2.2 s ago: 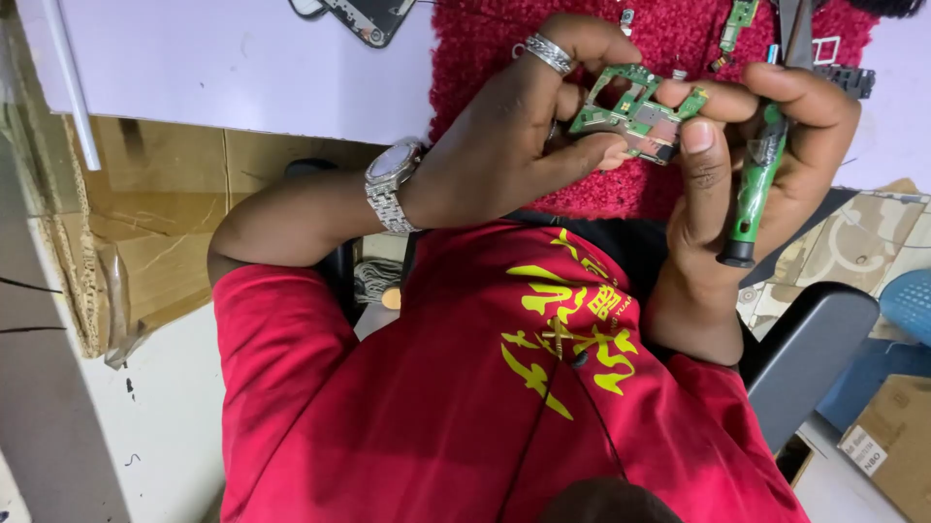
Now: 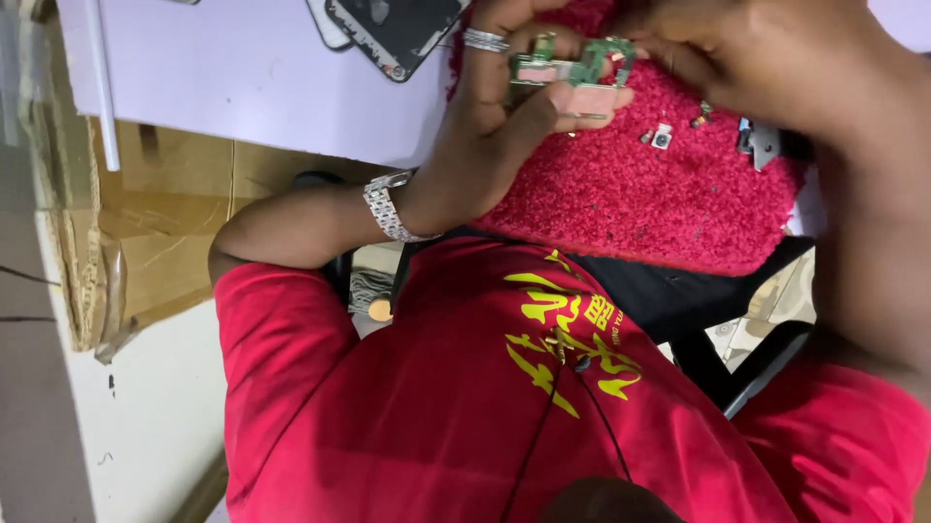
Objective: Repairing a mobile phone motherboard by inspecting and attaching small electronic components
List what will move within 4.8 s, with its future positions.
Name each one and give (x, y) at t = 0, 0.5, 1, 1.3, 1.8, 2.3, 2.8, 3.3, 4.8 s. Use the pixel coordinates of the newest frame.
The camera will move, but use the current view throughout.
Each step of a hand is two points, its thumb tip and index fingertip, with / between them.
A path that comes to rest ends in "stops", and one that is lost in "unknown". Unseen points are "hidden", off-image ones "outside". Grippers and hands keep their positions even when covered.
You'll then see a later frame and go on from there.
green phone motherboard: (576, 80) (581, 84) (578, 81) (576, 83) (580, 90) (572, 86) (581, 60) (581, 52) (594, 105)
small square silver camera module: (662, 137) (662, 137) (662, 137) (662, 137) (662, 137) (662, 137) (662, 137) (650, 137) (623, 65)
left hand: (562, 89)/outside (570, 98)/(571, 11) (567, 101)/(570, 15) (566, 102)/(558, 9) (572, 102)/(561, 49) (556, 100)/(545, 34) (566, 90)/outside (549, 80)/outside (570, 86)/(596, 37)

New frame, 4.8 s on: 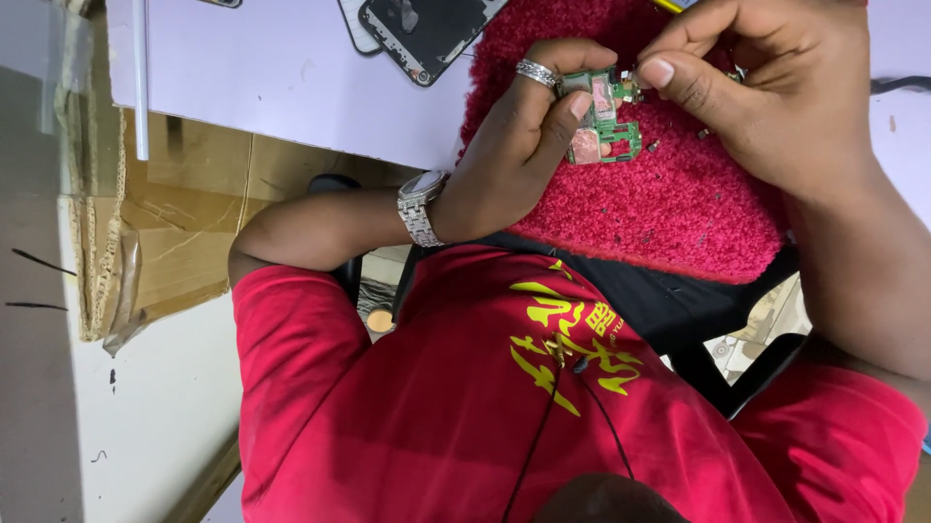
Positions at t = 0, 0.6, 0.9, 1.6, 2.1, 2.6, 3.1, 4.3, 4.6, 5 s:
small square silver camera module: (630, 78) (617, 80) (601, 91) hidden hidden hidden hidden hidden hidden hidden
left hand: (580, 97)/(604, 54) (586, 101)/(610, 64) (588, 104)/(594, 83) (589, 110)/(587, 51) (590, 116)/(581, 41) (590, 132)/(581, 60) (601, 146)/(584, 67) (585, 111)/(577, 87) (593, 113)/(580, 89) (603, 124)/(589, 104)
right hand: (639, 56)/(656, 63) (624, 64)/(646, 78) (613, 75)/(641, 94) (615, 81)/(631, 93) (618, 85)/(627, 90) (608, 101)/(621, 101) (607, 109)/(628, 120) (638, 84)/(644, 45) (605, 81)/(633, 84) (613, 84)/(636, 97)

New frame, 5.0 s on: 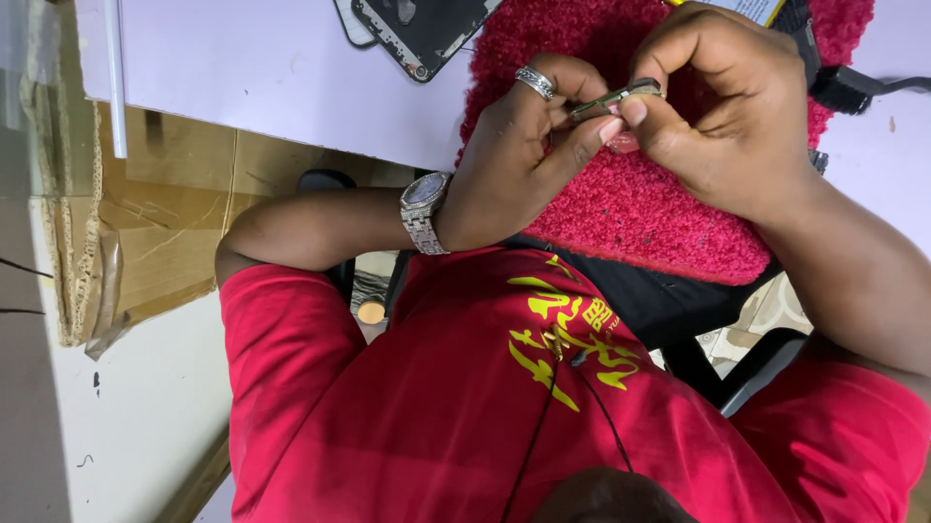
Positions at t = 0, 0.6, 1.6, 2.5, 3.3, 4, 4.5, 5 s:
green phone motherboard: (614, 102) (606, 63) (654, 7) (639, 78) (634, 72) (608, 32) (650, 41) (588, 139)
left hand: (614, 125)/(599, 105) (581, 84)/(567, 53) (615, 146)/(655, 68) (583, 104)/(571, 96) (577, 92)/(568, 91) (555, 63)/(553, 39) (598, 153)/outside (583, 155)/(600, 88)
right hand: (621, 81)/(645, 96) (582, 128)/(667, 25) (679, 39)/outside (684, 65)/(707, 39) (660, 71)/(687, 33) (639, 61)/(641, 7) (690, 49)/(728, 126) (572, 273)/(568, 263)

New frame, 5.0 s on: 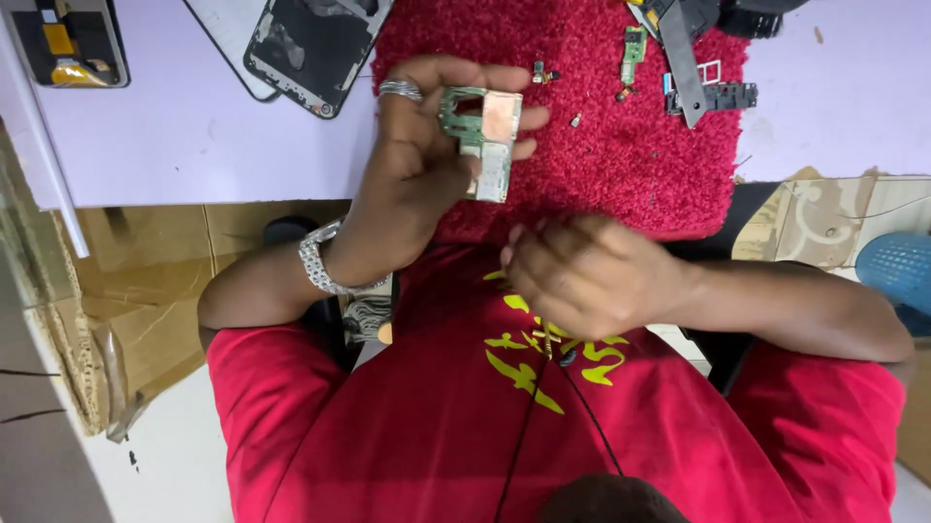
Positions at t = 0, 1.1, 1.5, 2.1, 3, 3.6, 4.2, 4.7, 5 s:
green phone motherboard: (483, 138) (513, 107) (524, 117) (527, 117) (525, 125) (545, 123) (559, 137) (540, 152) (539, 154)
tiny gold flex connector component: (623, 96) (623, 96) hidden hidden (603, 118) (552, 159) (552, 174) (553, 186) (553, 185)
left hand: (488, 153)/(475, 88) (498, 117)/(480, 55) (515, 132)/(490, 56) (517, 136)/(491, 56) (516, 132)/(511, 63) (542, 157)/(549, 148) (520, 146)/(538, 134) (537, 194)/(543, 191) (540, 207)/(546, 192)
right hand: (516, 268)/(510, 259) (644, 99)/(625, 83) (624, 101)/(639, 103) (618, 106)/(614, 89) (608, 118)/(654, 82) (569, 159)/(603, 119) (573, 134)/(592, 123) (570, 157)/(584, 153) (576, 156)/(581, 156)

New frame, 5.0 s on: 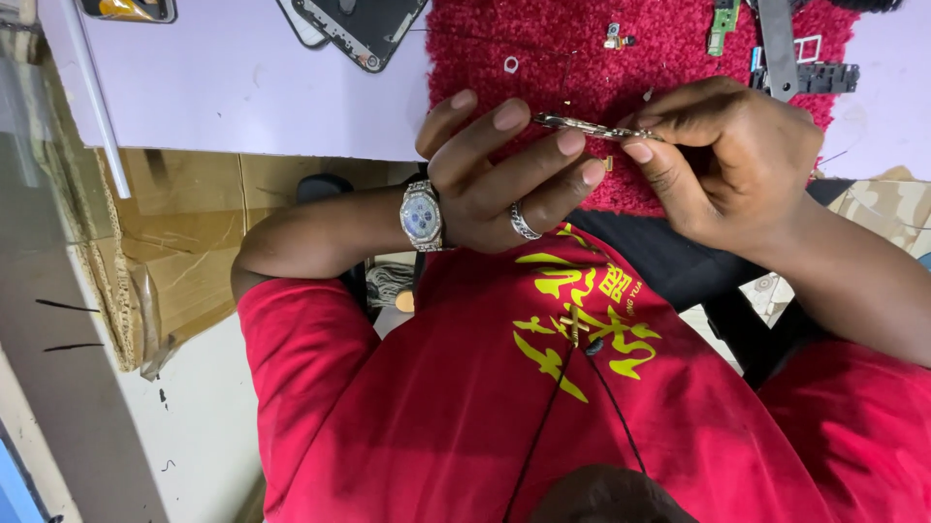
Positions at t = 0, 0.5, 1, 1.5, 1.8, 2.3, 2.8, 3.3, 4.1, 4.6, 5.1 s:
green phone motherboard: (594, 128) (612, 126) (598, 119) (596, 116) (590, 115) (589, 116) (589, 115) (602, 121) (612, 118) (608, 114) (608, 112)
left hand: (589, 186)/(599, 170) (571, 125)/(575, 119) (582, 106)/(581, 78) (585, 103)/(584, 66) (576, 101)/(581, 71) (581, 105)/(585, 78) (583, 108)/(584, 79) (594, 124)/(602, 90) (600, 135)/(597, 73) (601, 131)/(590, 72) (596, 123)/(577, 46)
right hand: (636, 132)/(639, 133) (629, 128)/(641, 116) (624, 114)/(647, 105) (600, 122)/(627, 98) (603, 121)/(633, 94) (603, 125)/(633, 99) (604, 124)/(634, 105) (610, 115)/(634, 105) (623, 109)/(642, 106) (624, 105)/(644, 100) (646, 92)/(640, 87)

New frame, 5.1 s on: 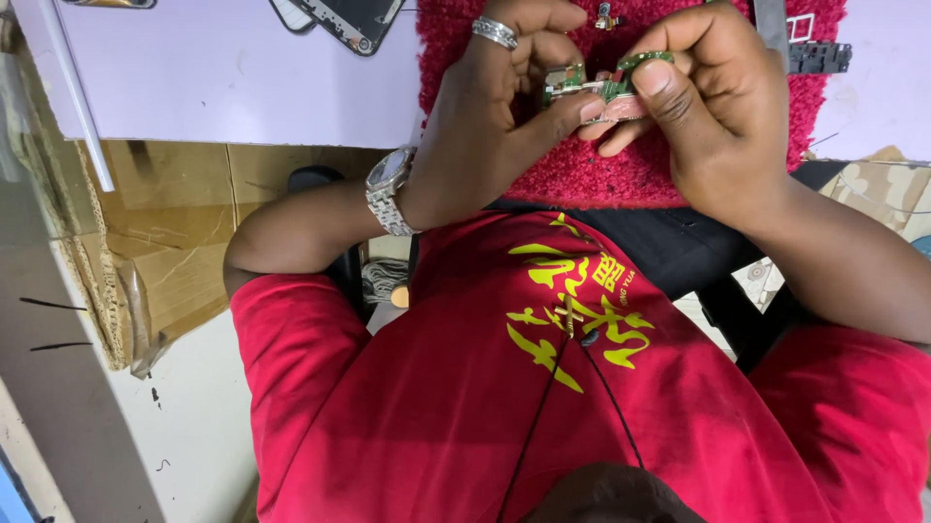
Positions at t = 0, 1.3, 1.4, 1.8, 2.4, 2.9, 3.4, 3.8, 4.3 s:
green phone motherboard: (608, 90) (528, 26) (528, 25) (528, 25) (540, 26) (538, 30) (543, 26) (547, 26) (550, 27)
left hand: (596, 102)/(576, 21) (506, 25)/(475, 35) (507, 27)/(478, 28) (506, 31)/(490, 12) (524, 42)/(506, 0) (527, 53)/outside (532, 49)/outside (534, 46)/(504, 22) (536, 45)/(505, 5)
right hand: (647, 68)/(639, 65) (689, 50)/(708, 29) (671, 55)/(673, 34) (622, 42)/(621, 15) (626, 20)/(630, 11) outside/(646, 2) outside/(666, 5) outside outside

